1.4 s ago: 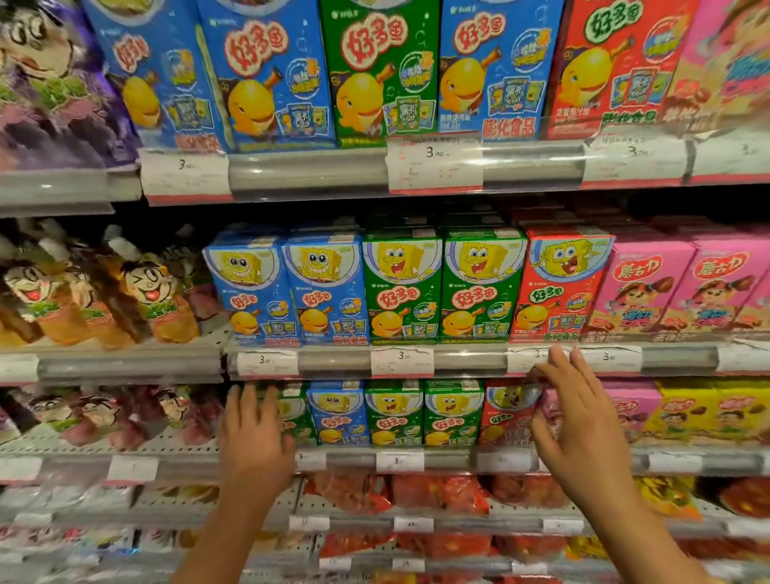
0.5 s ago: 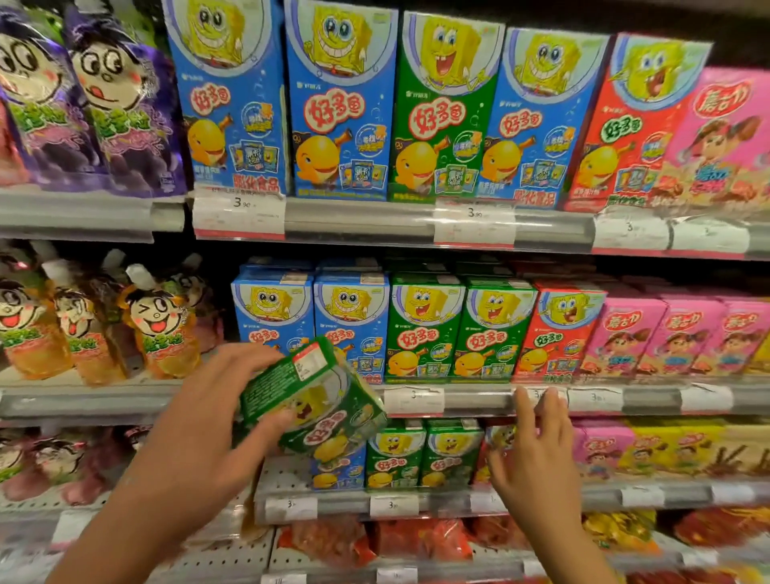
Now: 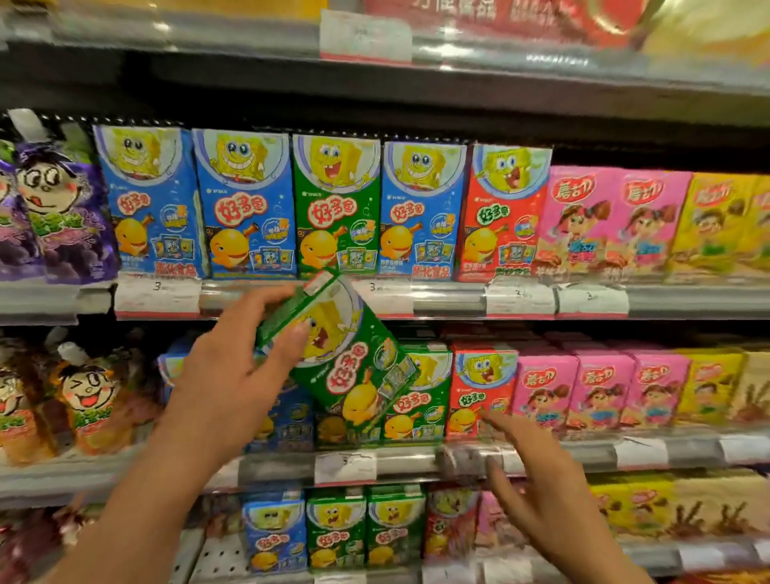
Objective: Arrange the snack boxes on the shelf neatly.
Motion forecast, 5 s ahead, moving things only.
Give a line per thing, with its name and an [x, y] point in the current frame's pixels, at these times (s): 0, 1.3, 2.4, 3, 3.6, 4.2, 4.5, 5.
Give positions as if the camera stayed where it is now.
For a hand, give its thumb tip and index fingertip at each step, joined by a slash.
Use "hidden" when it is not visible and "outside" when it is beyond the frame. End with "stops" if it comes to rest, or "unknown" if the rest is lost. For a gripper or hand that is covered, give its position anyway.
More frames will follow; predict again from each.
green SpongeBob snack box: [340, 352] [291, 423] outside outside outside outside outside [409, 471]
blue SpongeBob snack box: [420, 211] [428, 218] outside [207, 540] [208, 537] [208, 537] [208, 537] hidden
left hand: [300, 330]/[303, 296] [259, 378]/[255, 364] outside outside outside outside outside/[296, 574] [303, 416]/[302, 361]
right hand: [483, 459]/[475, 405] [471, 216]/[465, 152] outside/[221, 555] [236, 535]/[228, 514] [218, 576]/[215, 515] outside/[284, 565] outside/[330, 559] [425, 470]/[433, 411]

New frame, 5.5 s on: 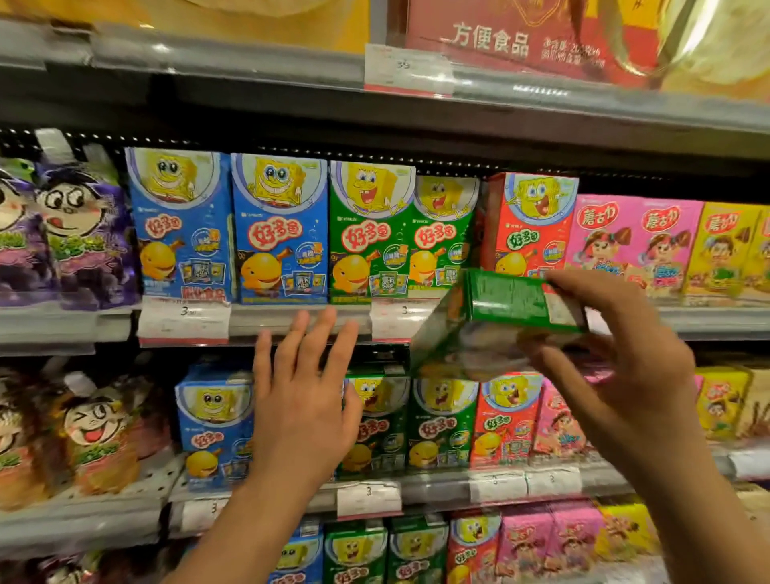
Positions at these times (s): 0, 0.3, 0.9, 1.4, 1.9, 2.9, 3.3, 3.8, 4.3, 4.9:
green SpongeBob snack box: [496, 325] [506, 231] [462, 233] hidden hidden [451, 238] [454, 237] [448, 242] stops
right hand: [534, 347]/[550, 285] [545, 244]/[568, 179] [480, 217]/[492, 168] unknown

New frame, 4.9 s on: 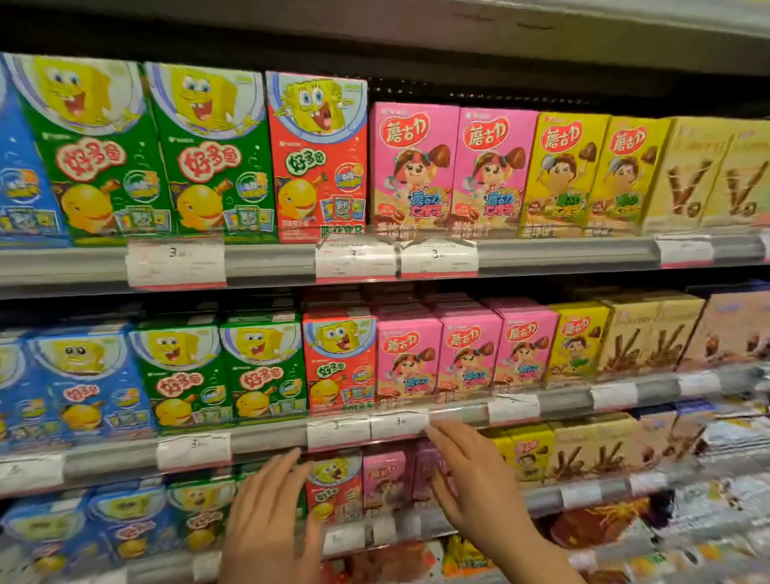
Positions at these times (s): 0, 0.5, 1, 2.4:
left hand: [310, 520]/[313, 466] outside/[338, 536] outside/[326, 544] outside
right hand: [436, 478]/[426, 431] [420, 493]/[424, 425] [427, 556]/[423, 497] [412, 575]/[422, 537]

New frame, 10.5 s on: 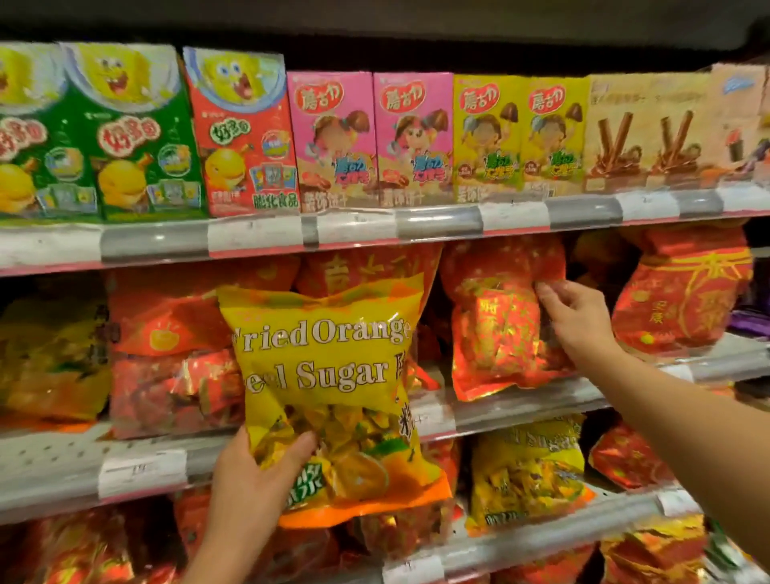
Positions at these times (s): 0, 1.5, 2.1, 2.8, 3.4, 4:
yellow orange peel candy bag: [337, 400] [158, 377] outside [77, 351] [70, 365] [70, 365]
red Good Luck candy bag: [505, 315] [484, 317] stops
left hand: [312, 436]/[296, 424] [65, 458]/[74, 452] outside [55, 356]/outside [34, 462]/[6, 405] [85, 548]/outside
right hand: [539, 282]/[529, 296] [307, 394]/[307, 332] [293, 401]/[309, 354] [291, 399]/[312, 358] stops

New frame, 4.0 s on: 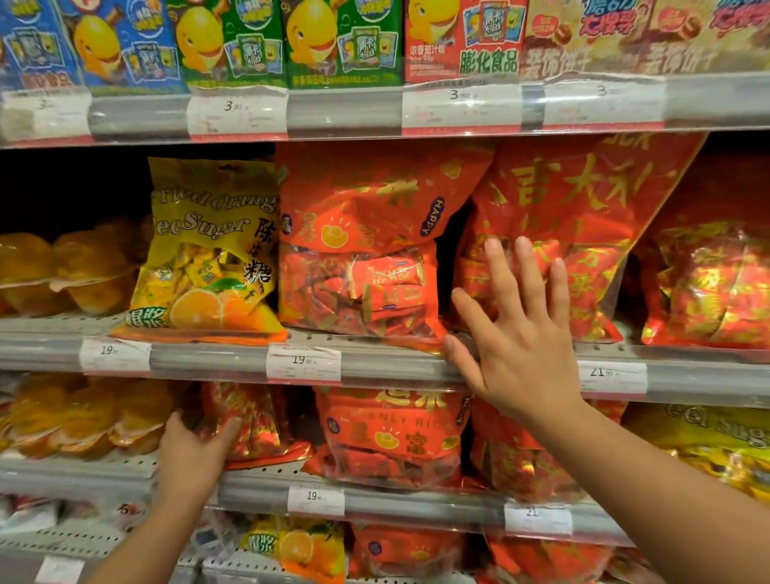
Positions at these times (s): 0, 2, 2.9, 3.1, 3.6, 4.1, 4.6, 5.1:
red Good Luck candy bag: [249, 424] hidden hidden hidden outside outside outside outside
yellow orange peel candy bag: [706, 442] hidden hidden hidden outside [243, 568] [223, 411] [220, 415]

